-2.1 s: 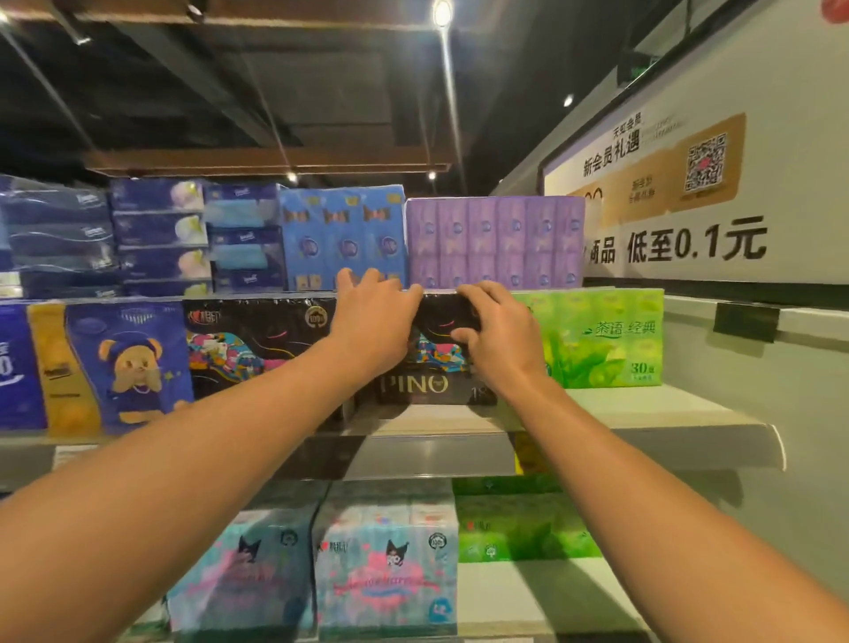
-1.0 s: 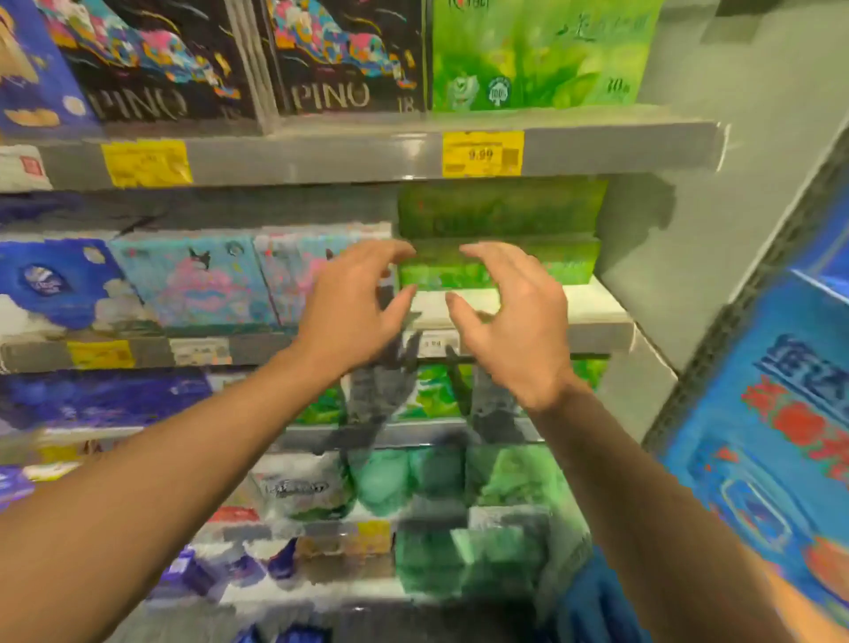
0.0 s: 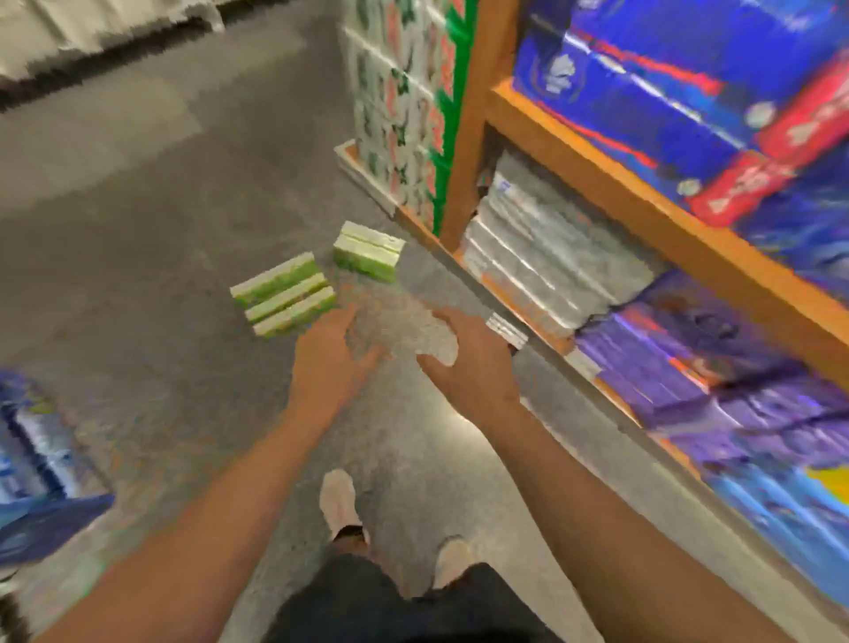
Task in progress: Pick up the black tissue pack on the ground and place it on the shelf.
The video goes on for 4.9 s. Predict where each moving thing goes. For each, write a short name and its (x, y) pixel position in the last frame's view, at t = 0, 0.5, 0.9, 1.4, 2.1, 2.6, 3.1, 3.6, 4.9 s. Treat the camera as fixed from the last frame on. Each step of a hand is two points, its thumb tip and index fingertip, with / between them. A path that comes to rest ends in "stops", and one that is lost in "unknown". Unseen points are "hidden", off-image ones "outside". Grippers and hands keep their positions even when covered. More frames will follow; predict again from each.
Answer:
black PINO tissue pack: (505, 333) (505, 333) (505, 333) (504, 331) (329, 209) hidden hidden hidden hidden
left hand: (385, 340)/(362, 305) (551, 309)/(542, 284) (514, 315)/(510, 296) (502, 337)/(499, 319) (339, 217)/(274, 192) unknown
right hand: (420, 352)/(434, 310) (580, 326)/(602, 306) (525, 320)/(542, 314) (512, 343)/(517, 327) (363, 217)/(329, 178) unknown

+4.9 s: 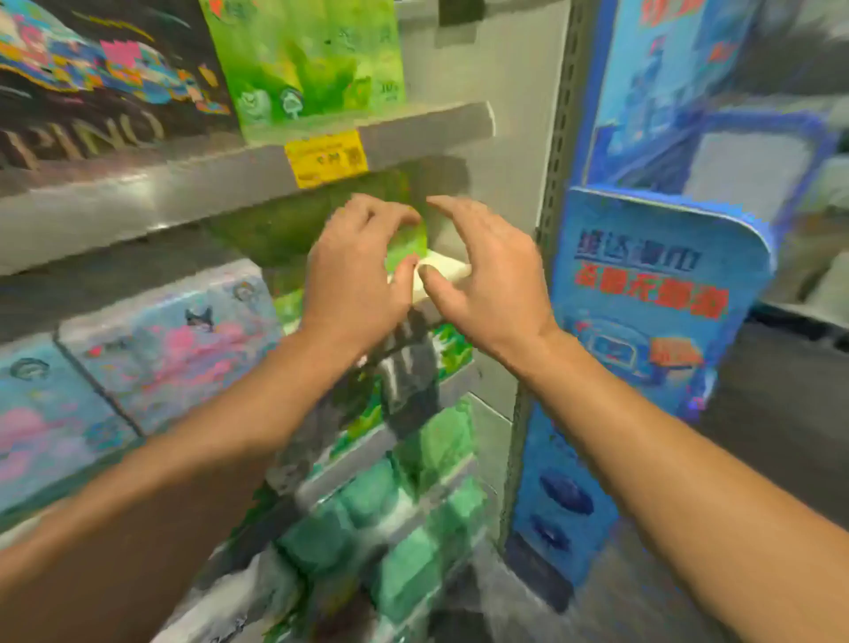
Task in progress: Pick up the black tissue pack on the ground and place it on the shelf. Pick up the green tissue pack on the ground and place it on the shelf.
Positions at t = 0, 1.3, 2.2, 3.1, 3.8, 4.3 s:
long green tissue pack: outside outside outside outside outside (494, 549)

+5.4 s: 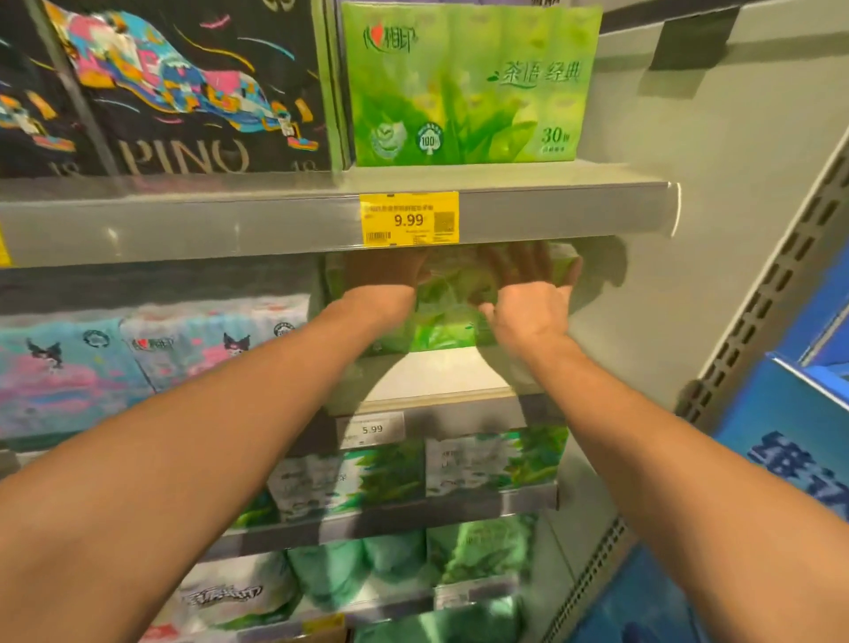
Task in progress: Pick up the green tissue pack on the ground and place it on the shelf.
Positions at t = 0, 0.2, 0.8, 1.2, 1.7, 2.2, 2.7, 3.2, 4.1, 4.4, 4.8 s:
long green tissue pack: outside outside outside outside outside outside outside outside hidden outside (473, 623)
left hand: (400, 293)/(391, 303) (420, 316)/(433, 300) (477, 419)/(469, 400) outside unknown
right hand: (483, 300)/(504, 300) (461, 292)/(471, 242) (503, 415)/(505, 372) outside unknown

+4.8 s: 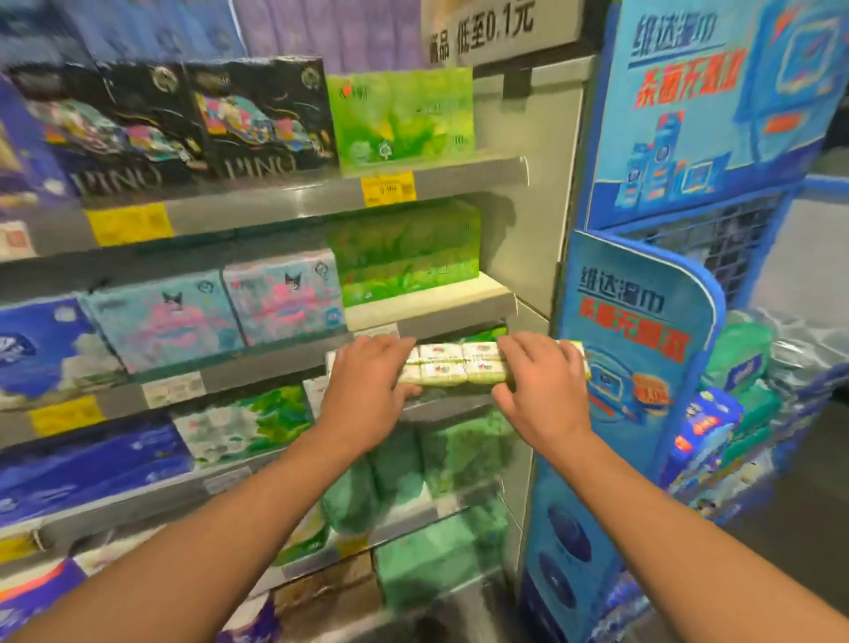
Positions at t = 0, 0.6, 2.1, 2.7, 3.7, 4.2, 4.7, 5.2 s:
long green tissue pack: (458, 365) (430, 276) hidden hidden hidden hidden (421, 278) (421, 278)
long green tissue pack: outside outside outside outside outside outside outside (520, 518)
left hand: (420, 388)/(414, 344) (406, 281)/(393, 267) outside outside outside outside outside (421, 507)/(437, 453)
right hand: (502, 388)/(502, 345) (462, 277)/(458, 253) outside unknown

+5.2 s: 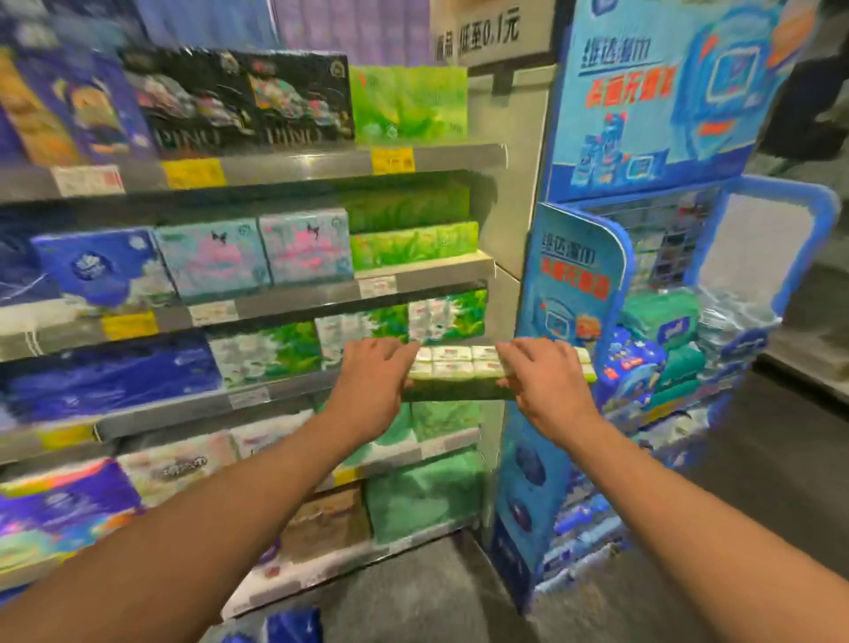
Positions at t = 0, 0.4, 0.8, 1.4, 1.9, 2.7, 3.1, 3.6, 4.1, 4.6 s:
long green tissue pack: (464, 370) (439, 225) (422, 200) (418, 201) (402, 218) hidden hidden hidden hidden hidden
left hand: (402, 378)/(416, 345) (393, 237)/(401, 221) (382, 213)/(378, 212) (405, 239)/(401, 219) (475, 342)/(474, 320) outside outside outside outside outside
right hand: (499, 381)/(498, 347) (479, 251)/(472, 220) (445, 207)/(449, 208) (435, 212)/(439, 202) (500, 349)/(516, 327) unknown

